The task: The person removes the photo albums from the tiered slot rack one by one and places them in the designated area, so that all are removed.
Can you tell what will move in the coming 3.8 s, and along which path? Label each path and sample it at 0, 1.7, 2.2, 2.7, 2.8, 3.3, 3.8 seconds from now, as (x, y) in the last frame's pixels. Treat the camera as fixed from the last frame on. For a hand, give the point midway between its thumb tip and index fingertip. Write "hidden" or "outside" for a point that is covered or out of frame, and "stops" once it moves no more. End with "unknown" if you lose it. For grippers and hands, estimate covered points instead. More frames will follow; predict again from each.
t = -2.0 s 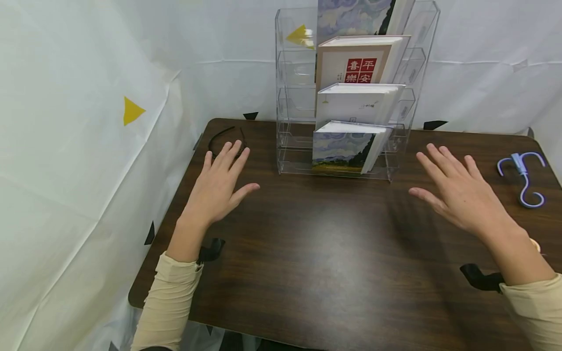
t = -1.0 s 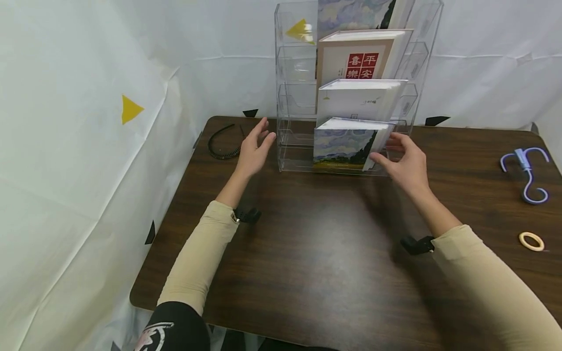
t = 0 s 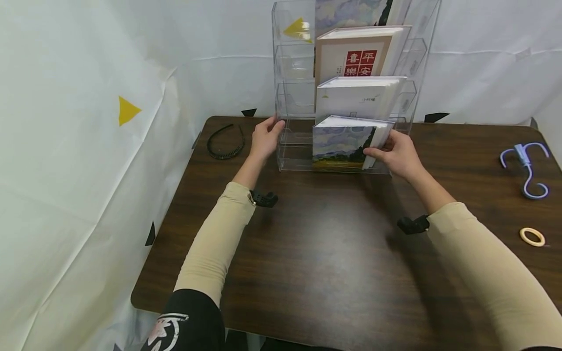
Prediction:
landscape painting photo album: (348, 146) hidden (448, 167) stops

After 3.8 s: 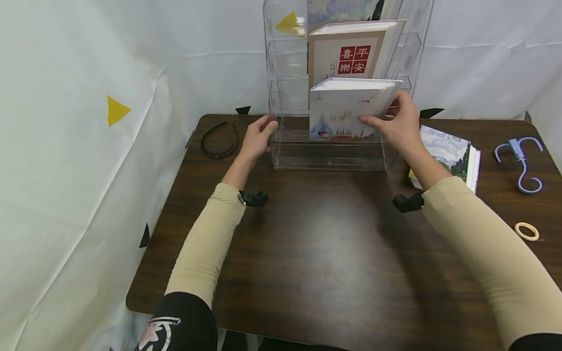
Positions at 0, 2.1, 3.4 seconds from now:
white photo album with tent illustration: (349, 111) (435, 239) (431, 240)
right hand: (368, 110) (447, 235) unknown

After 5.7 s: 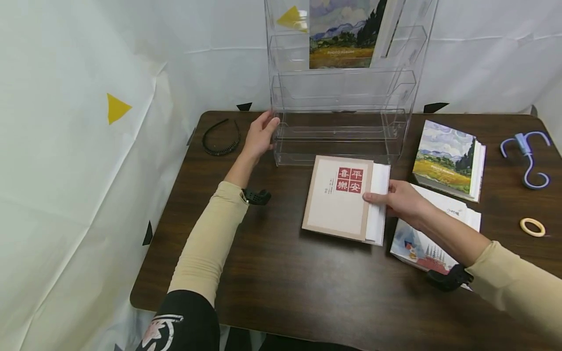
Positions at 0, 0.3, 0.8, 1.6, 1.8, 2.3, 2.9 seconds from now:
beige photo album with red Chinese characters: (346, 200) (344, 212) stops
right hand: (362, 190) (359, 201) (365, 206) (406, 133) (407, 117) (398, 113) unknown

